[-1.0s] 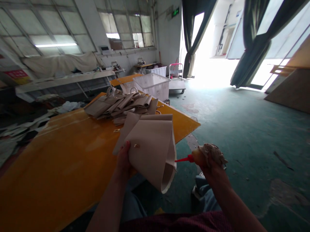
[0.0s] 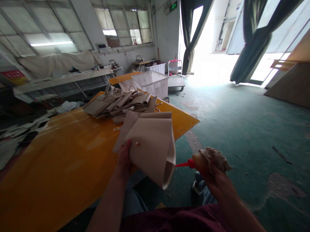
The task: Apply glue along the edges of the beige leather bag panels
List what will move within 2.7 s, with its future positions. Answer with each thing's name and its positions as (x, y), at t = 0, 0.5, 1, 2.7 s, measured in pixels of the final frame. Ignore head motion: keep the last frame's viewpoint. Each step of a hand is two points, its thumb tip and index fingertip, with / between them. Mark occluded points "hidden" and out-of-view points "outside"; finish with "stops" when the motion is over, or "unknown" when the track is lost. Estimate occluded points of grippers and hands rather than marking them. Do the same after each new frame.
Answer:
glue bottle with red nozzle: (204, 161) (204, 166) (206, 167) (217, 168)
right hand: (205, 156)/(209, 152) (206, 158)/(207, 155) (206, 158)/(208, 155) (209, 178)/(215, 164)

